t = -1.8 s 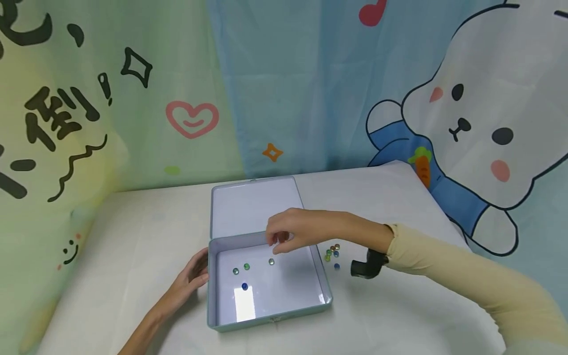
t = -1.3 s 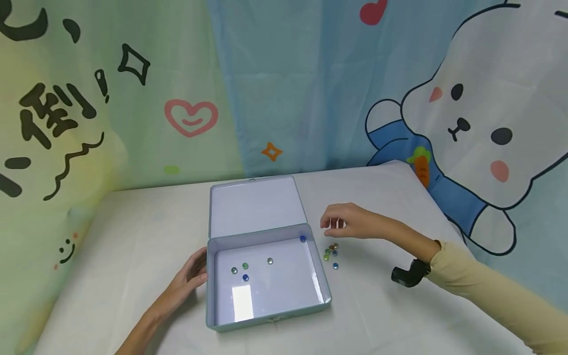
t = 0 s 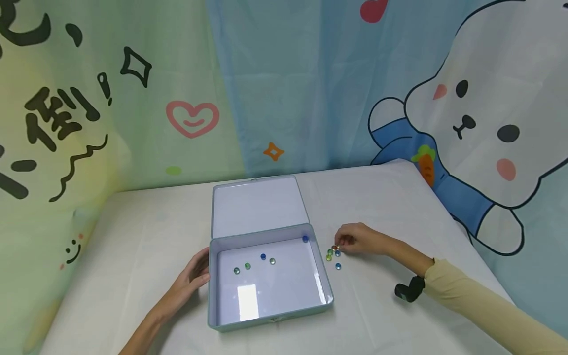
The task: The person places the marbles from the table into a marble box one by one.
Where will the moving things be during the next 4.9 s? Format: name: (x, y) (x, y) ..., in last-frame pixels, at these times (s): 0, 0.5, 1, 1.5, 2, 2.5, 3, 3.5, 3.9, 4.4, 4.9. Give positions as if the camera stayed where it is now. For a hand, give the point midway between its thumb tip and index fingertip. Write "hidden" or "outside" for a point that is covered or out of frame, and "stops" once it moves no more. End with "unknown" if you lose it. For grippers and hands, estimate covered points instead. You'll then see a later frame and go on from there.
clear amber marble: (338, 248) (339, 240) (314, 227) (275, 233) (240, 255) (225, 274) (223, 271) (222, 269) (231, 262) stops
right hand: (344, 246) (345, 237) (321, 227) (284, 236) (251, 256) (235, 271) (233, 270) (232, 266) (270, 249) (337, 257) (340, 266)

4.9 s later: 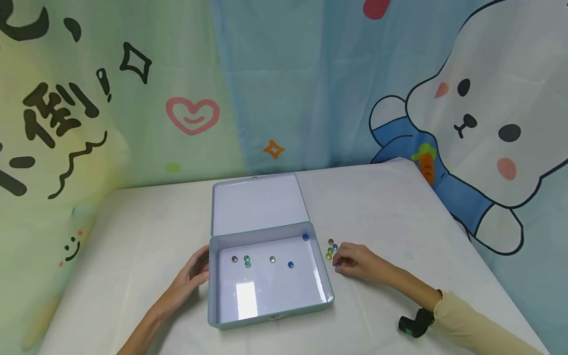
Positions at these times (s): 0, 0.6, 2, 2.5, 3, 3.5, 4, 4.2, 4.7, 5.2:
light blue marble: (336, 264) (336, 262) (239, 257) (224, 271) (224, 272) (263, 267) stops
right hand: (341, 265) (340, 262) (249, 259) (235, 270) (234, 272) (236, 267) (287, 243) (318, 238) (340, 247) (340, 247)

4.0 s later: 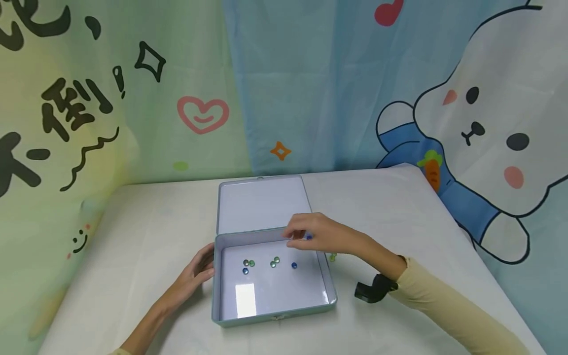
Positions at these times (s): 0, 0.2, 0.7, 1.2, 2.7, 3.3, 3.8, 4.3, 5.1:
light blue marble: (339, 249) (339, 249) (339, 249) (338, 249) (236, 261) hidden hidden (278, 262) (278, 262)
right hand: (293, 243) (324, 239) (344, 249) (344, 250) (245, 263) (236, 280) (236, 281) (248, 269) (338, 254)

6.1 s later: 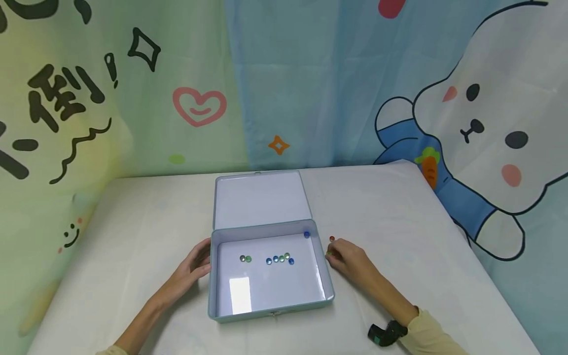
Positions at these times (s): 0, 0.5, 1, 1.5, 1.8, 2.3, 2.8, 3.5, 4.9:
yellow marble: (328, 255) (334, 243) (283, 244) (235, 272) (244, 269) (258, 265) (272, 261) stops
right hand: (334, 253) (339, 242) (289, 245) (246, 273) (243, 276) (242, 276) (252, 261) (329, 239) (337, 245)

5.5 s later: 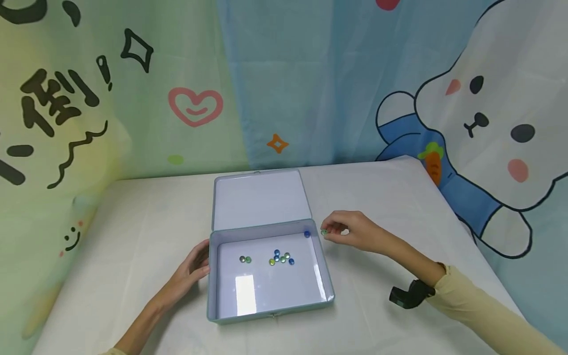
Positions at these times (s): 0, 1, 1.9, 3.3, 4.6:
green marble: (324, 233) (234, 258) (221, 259) (260, 257) (260, 257)
red marble: (332, 237) (332, 237) (332, 237) (333, 237) (301, 215)
right hand: (329, 234) (244, 259) (233, 261) (338, 238) (307, 218)

